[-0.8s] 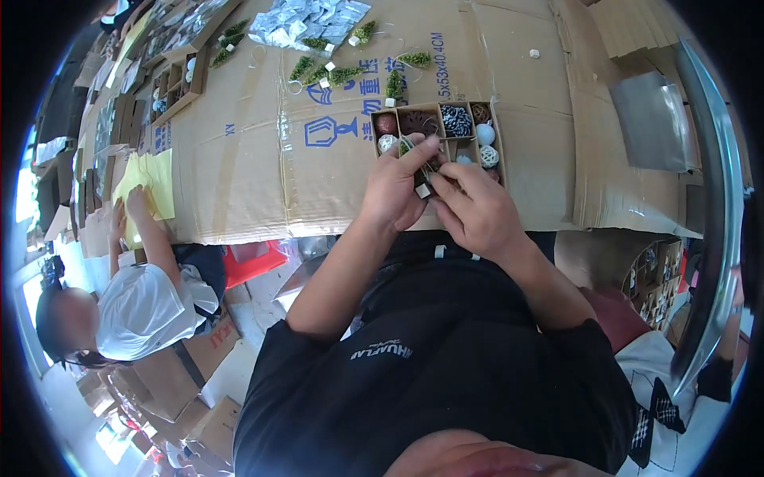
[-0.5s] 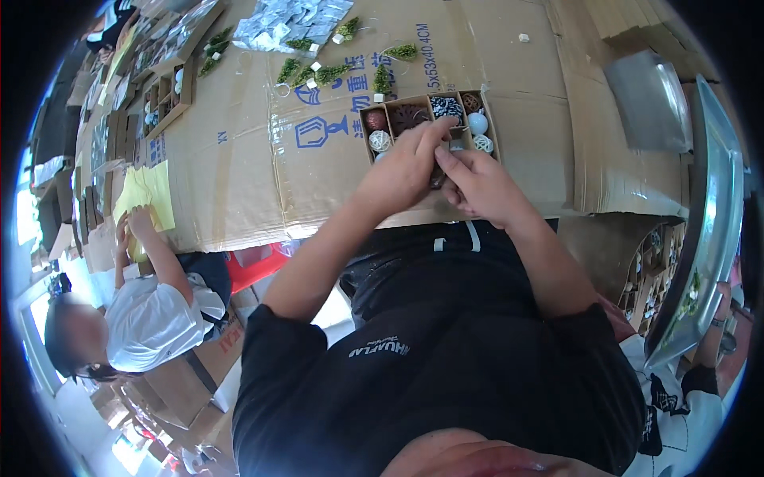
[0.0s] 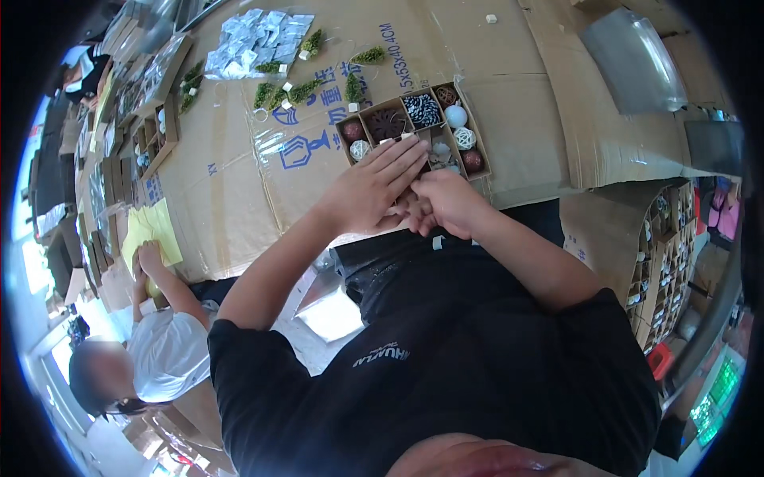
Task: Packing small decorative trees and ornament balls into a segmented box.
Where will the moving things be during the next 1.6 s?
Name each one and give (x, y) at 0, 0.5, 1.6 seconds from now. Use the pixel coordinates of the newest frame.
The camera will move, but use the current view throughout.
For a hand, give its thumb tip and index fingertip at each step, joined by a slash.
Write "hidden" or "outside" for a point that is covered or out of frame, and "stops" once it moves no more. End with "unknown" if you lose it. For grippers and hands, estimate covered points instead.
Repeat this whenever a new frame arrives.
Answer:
bunch of small decorative trees with wooden bases: (400, 145) (408, 180) (403, 174)
left hand: (406, 210)/(426, 156) (405, 203)/(405, 147) (409, 206)/(408, 153)
right hand: (411, 177)/(402, 196) (477, 128)/(477, 127) (649, 71)/(643, 77)

